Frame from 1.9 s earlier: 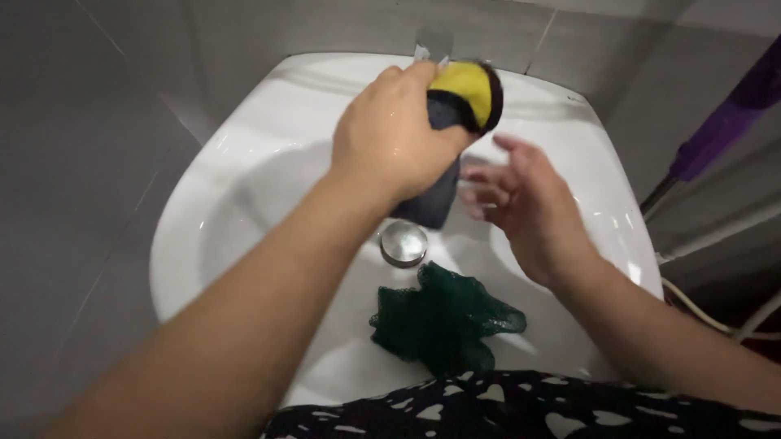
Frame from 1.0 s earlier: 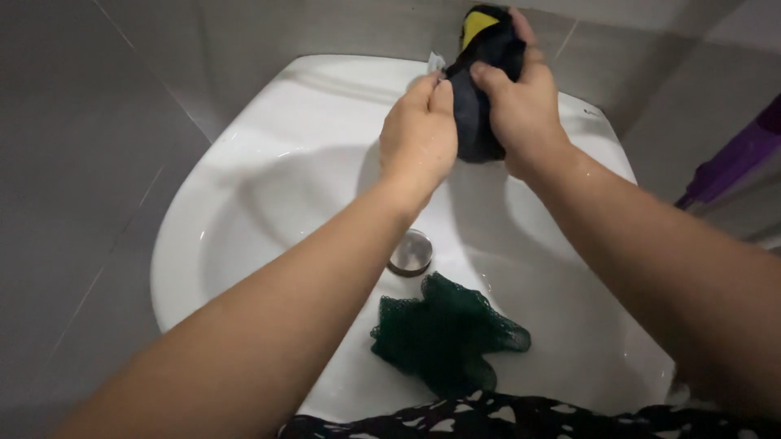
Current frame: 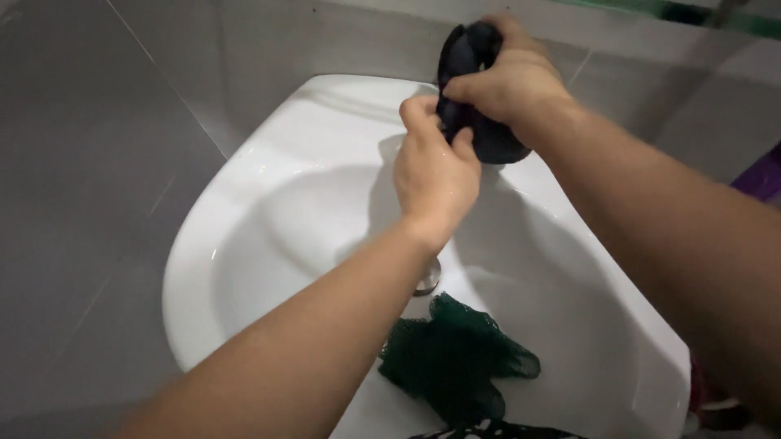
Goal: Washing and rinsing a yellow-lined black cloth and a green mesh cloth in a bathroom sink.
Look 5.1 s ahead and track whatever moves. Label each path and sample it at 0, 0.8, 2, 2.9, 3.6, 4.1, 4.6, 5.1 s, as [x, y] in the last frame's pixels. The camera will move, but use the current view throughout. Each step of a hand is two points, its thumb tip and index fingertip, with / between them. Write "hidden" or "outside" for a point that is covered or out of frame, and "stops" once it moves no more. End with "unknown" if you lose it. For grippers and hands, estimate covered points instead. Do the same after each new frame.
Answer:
black cloth with yellow lining: [473, 88] [477, 104] [498, 124] [500, 134] [490, 70] [484, 82] [490, 113] [497, 123]
left hand: [463, 131]/[433, 104] [469, 148]/[425, 81] [472, 145]/[462, 104] [476, 148]/[478, 103] [474, 151]/[467, 104] [469, 150]/[472, 123] [465, 144]/[438, 93] [470, 151]/[454, 83]
right hand: [450, 92]/[488, 13] [450, 104]/[478, 39] [477, 87]/[486, 95] [484, 101]/[489, 100] [467, 72]/outside [463, 82]/[486, 14] [471, 86]/[492, 37] [481, 100]/[500, 55]

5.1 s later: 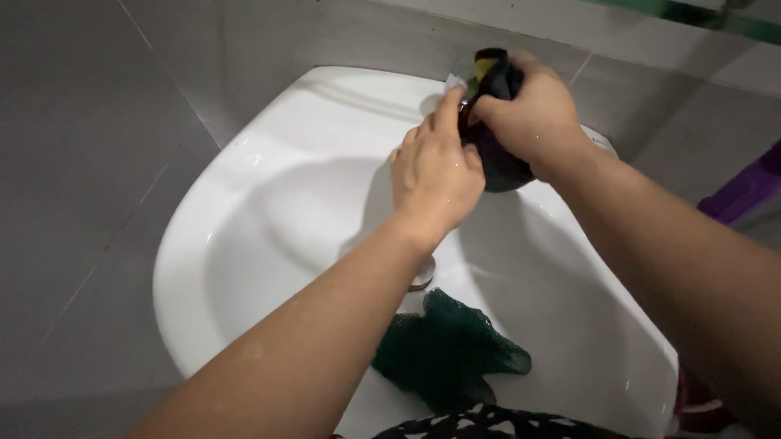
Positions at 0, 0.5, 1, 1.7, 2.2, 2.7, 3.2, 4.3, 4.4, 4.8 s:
black cloth with yellow lining: [498, 124] [468, 233] [471, 232] [470, 239] [462, 253] [430, 235] [439, 257] [409, 285] [390, 275] [383, 288]
left hand: [470, 151]/[457, 83] [479, 129]/[434, 91] [469, 142]/[455, 130] [463, 142]/[452, 135] [462, 188]/[466, 199] [416, 140]/[405, 156] [513, 199]/[448, 181] [428, 311]/[414, 275] [412, 279]/[402, 242] [410, 269]/[397, 247]
right hand: [483, 101]/[503, 58] [479, 181]/[454, 189] [483, 195]/[462, 189] [485, 204]/[455, 202] [462, 236]/[472, 194] [482, 264]/[468, 228] [441, 272]/[467, 205] [433, 263]/[428, 232] [442, 254]/[446, 242] [449, 284]/[438, 195]

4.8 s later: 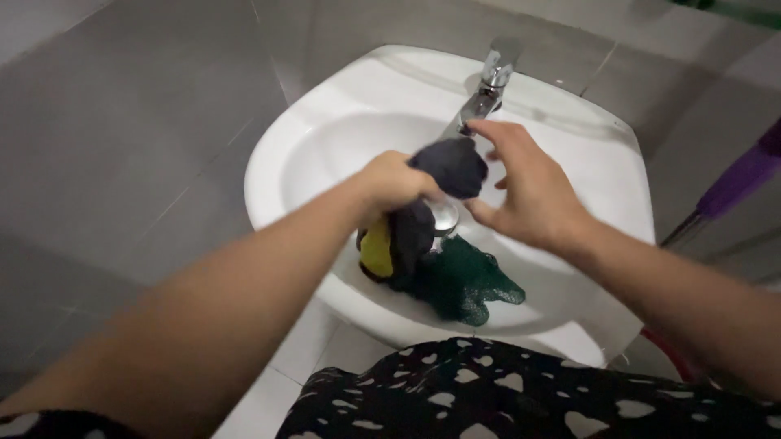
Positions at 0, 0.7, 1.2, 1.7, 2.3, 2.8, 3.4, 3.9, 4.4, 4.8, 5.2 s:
black cloth with yellow lining: [412, 219] [434, 246] [431, 213] [409, 167] [418, 151] [376, 125] [447, 123] [362, 121] [420, 66] [443, 80] [435, 100]
left hand: [438, 202]/[429, 187] [468, 246]/[455, 225] [457, 201]/[461, 194] [422, 157]/[417, 130] [377, 135]/[409, 165] [388, 97]/[384, 120] [465, 113]/[459, 105] [381, 106]/[368, 116] [434, 59]/[412, 57] [470, 67]/[455, 59] [463, 91]/[455, 86]
right hand: [471, 216]/[471, 137] [473, 203]/[473, 187] [469, 237]/[474, 236] [462, 189]/[465, 150] [416, 172]/[438, 129] [409, 217]/[401, 141] [439, 214]/[431, 197] [393, 207]/[426, 123] [395, 171]/[402, 155] [410, 179]/[405, 166] [409, 199]/[409, 186]

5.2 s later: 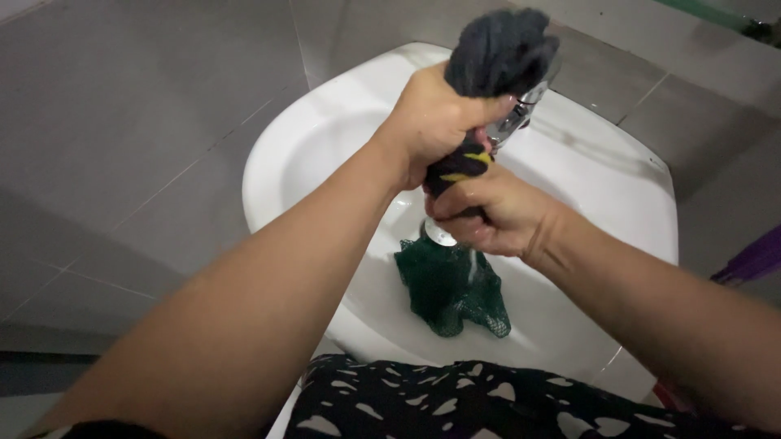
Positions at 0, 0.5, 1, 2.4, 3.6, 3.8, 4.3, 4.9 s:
black cloth with yellow lining: [481, 110] [409, 113] outside hidden hidden hidden hidden hidden
chrome faucet lever handle: [537, 88] [537, 88] [537, 88] [568, 65] [548, 84] stops
left hand: [513, 104]/[503, 97] [382, 60]/[391, 76] outside [507, 168]/[501, 175] [397, 208]/[408, 216] [417, 202]/[430, 212] [487, 184]/[472, 202] [482, 211]/[479, 234]
right hand: [440, 211]/[440, 196] [501, 175]/[482, 183] [491, 208]/[474, 211] [580, 89]/[578, 81] [437, 198]/[420, 200] [437, 192]/[433, 212] [564, 125]/[579, 100] [536, 126]/[536, 122]

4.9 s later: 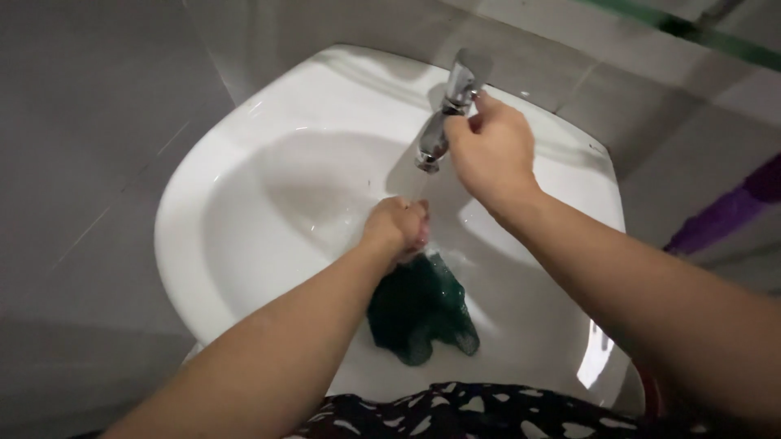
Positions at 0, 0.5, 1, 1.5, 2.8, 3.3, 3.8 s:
green mesh cloth: [419, 307] [419, 307] [415, 322] [403, 346] [456, 361] [447, 349] [430, 329]
chrome faucet lever handle: [467, 77] [477, 93] [453, 103] stops
left hand: [426, 204]/[425, 227] [425, 208]/[430, 224] [376, 207]/[378, 212] [354, 209]/[356, 214] [322, 314]/[329, 310] [290, 250]/[298, 246] [345, 236]/[354, 220]
right hand: [459, 119]/[462, 113] [439, 160]/[479, 110] [431, 296]/[427, 258] [405, 342]/[389, 310] [445, 341]/[429, 326] [437, 325]/[426, 308] [421, 291]/[422, 282]

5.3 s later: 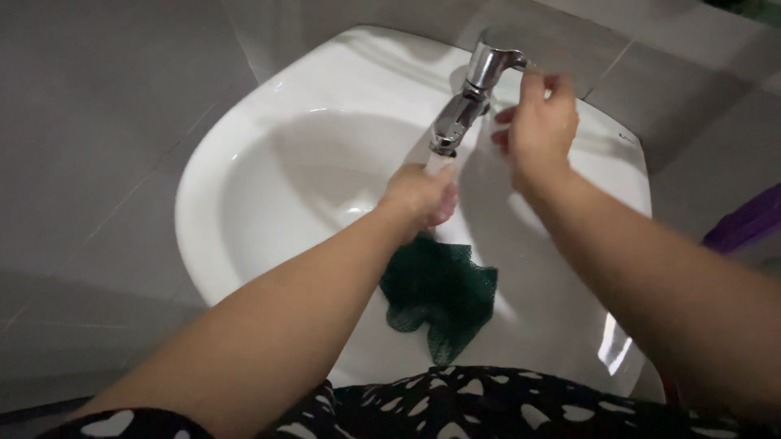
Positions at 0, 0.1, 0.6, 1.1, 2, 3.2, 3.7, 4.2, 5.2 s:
left hand: [454, 166]/[450, 189] [443, 167]/[436, 198] [378, 177]/[387, 182] [392, 184]/[407, 186] [432, 247]/[431, 193] [432, 214]/[427, 214] [425, 175]/[433, 185] [428, 174]/[440, 182] [412, 219]/[420, 167]
right hand: [532, 68]/[532, 80] [499, 116]/[490, 126] [415, 139]/[413, 172] [398, 160]/[392, 158] [438, 244]/[434, 186] [429, 205]/[427, 199] [470, 164]/[471, 152] [519, 86]/[530, 73] [450, 243]/[452, 190]

